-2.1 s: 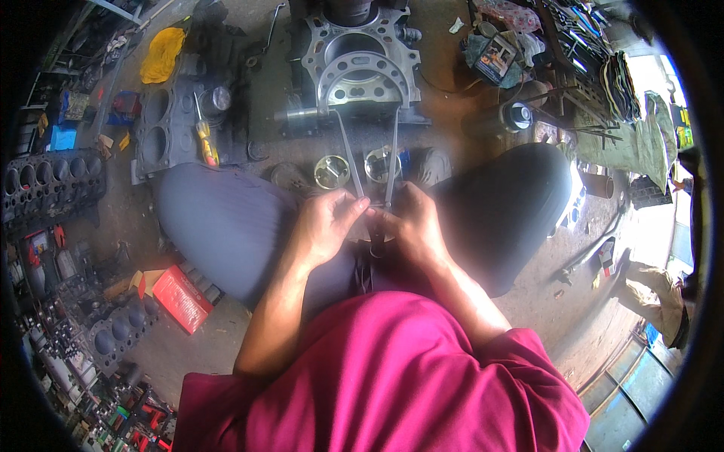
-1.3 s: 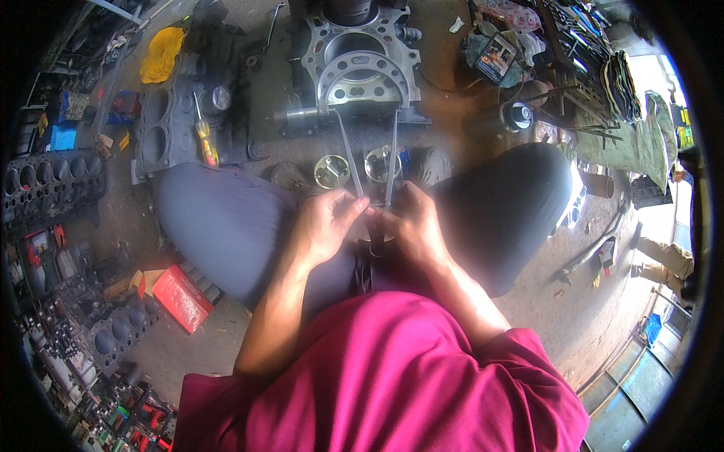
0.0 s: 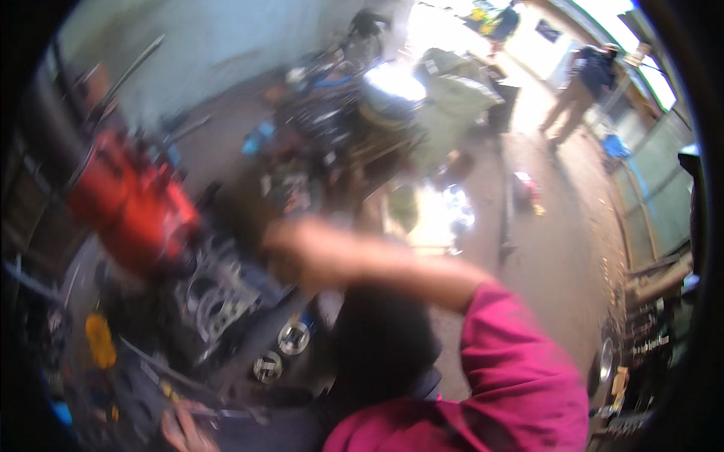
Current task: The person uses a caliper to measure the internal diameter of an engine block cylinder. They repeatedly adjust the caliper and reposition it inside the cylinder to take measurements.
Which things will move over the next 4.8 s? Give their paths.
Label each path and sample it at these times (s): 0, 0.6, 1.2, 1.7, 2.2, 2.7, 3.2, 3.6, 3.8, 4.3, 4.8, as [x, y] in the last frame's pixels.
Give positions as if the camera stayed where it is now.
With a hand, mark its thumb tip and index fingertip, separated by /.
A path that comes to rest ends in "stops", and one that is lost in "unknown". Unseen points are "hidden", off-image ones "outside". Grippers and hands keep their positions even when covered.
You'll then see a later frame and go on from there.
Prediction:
metal spring caliper: [195, 395] [164, 381] stops
left hand: [190, 408]/[188, 401] [149, 392]/[159, 392] [151, 389]/[159, 388] [150, 391]/[158, 389] stops
right hand: [285, 274]/[267, 250] [324, 199]/[311, 191] [327, 203]/[311, 199] [325, 205]/[310, 204] [325, 203]/[311, 198] [324, 203]/[307, 193] [317, 214]/[301, 204] stops

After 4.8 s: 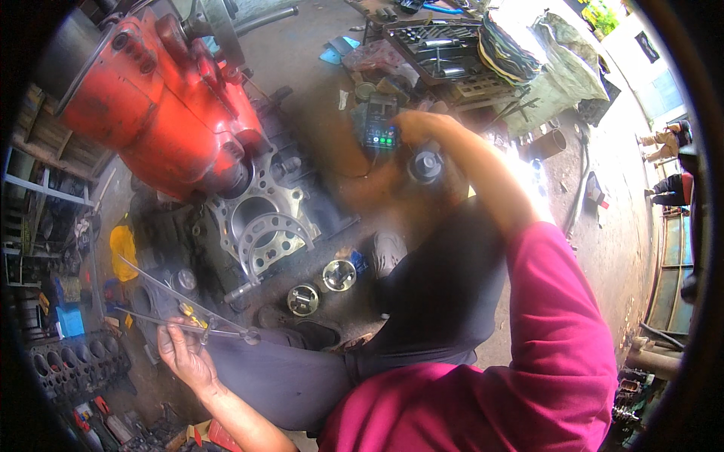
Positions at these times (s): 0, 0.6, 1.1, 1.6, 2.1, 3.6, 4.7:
metal spring caliper: [189, 311] [189, 311] [189, 312] [188, 310] [192, 314] [185, 311] [185, 334]
round white and reddish cloth rag: [518, 38] [518, 38] [518, 38] [518, 38] [518, 38] [519, 34] outside
left hand: [167, 326]/[179, 325] [167, 327]/[179, 323] [167, 327]/[180, 325] [168, 325]/[180, 324] [170, 329]/[180, 327] [172, 321]/[179, 317] [164, 348]/[173, 342]
right hand: [406, 139]/[385, 131] [403, 137]/[384, 128] [408, 146]/[385, 143] [401, 108]/[394, 81] [435, 422]/[408, 396] [531, 20]/[528, 20] outside

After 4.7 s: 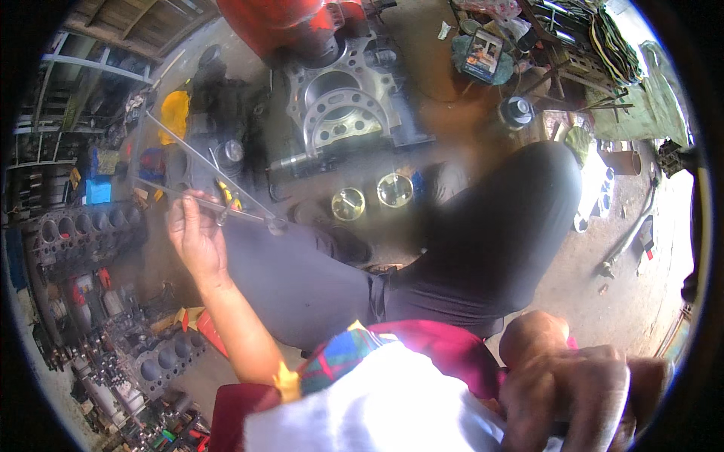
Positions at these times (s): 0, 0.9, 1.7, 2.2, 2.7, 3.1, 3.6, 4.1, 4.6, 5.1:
metal spring caliper: [213, 190] [207, 187] [210, 186] [212, 186] [209, 197] [211, 183] [212, 180] [324, 218] [355, 268] [359, 291]
round white and reddish cloth rag: [379, 401] [419, 399] [381, 385] [382, 378] [587, 169] [582, 132] [632, 30] [626, 45] stops
left hand: [183, 200]/[195, 196] [187, 199]/[200, 196] [189, 199]/[202, 196] [187, 197]/[200, 194] [180, 209]/[190, 203] [190, 187]/[207, 188] [199, 185]/[208, 187] [292, 207]/[300, 215] [330, 281]/[338, 274] [234, 259]/[261, 251]
right hand: outside/[464, 446] [448, 398]/[425, 341] [461, 410]/[426, 341] [462, 393]/[423, 307] [669, 212]/[687, 150] [645, 135]/[631, 107] unknown

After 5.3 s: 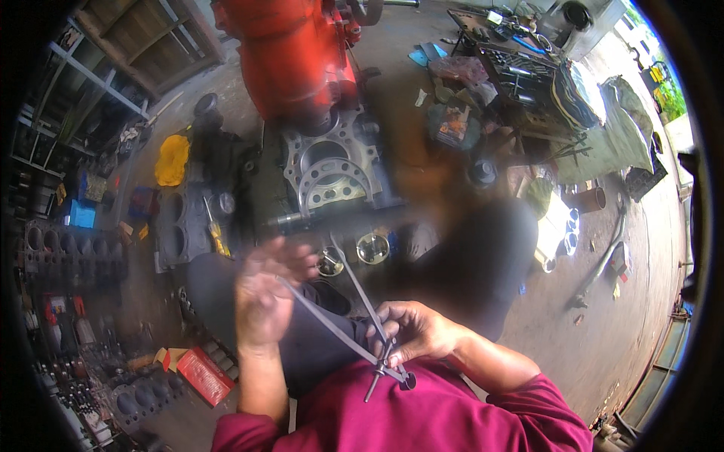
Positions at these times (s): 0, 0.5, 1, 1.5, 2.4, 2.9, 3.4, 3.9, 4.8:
metal spring caliper: [353, 322] [332, 327] [329, 185] [326, 172] [324, 169] stops
left hand: [264, 303]/[278, 234] [211, 273]/[253, 191] [290, 168]/[289, 187] [320, 176]/[315, 196] [317, 171]/[315, 189] stops
right hand: [388, 365]/[369, 334] [374, 373]/[350, 343] [323, 207]/[338, 190] [323, 185]/[334, 178] [321, 180]/[333, 175] stops

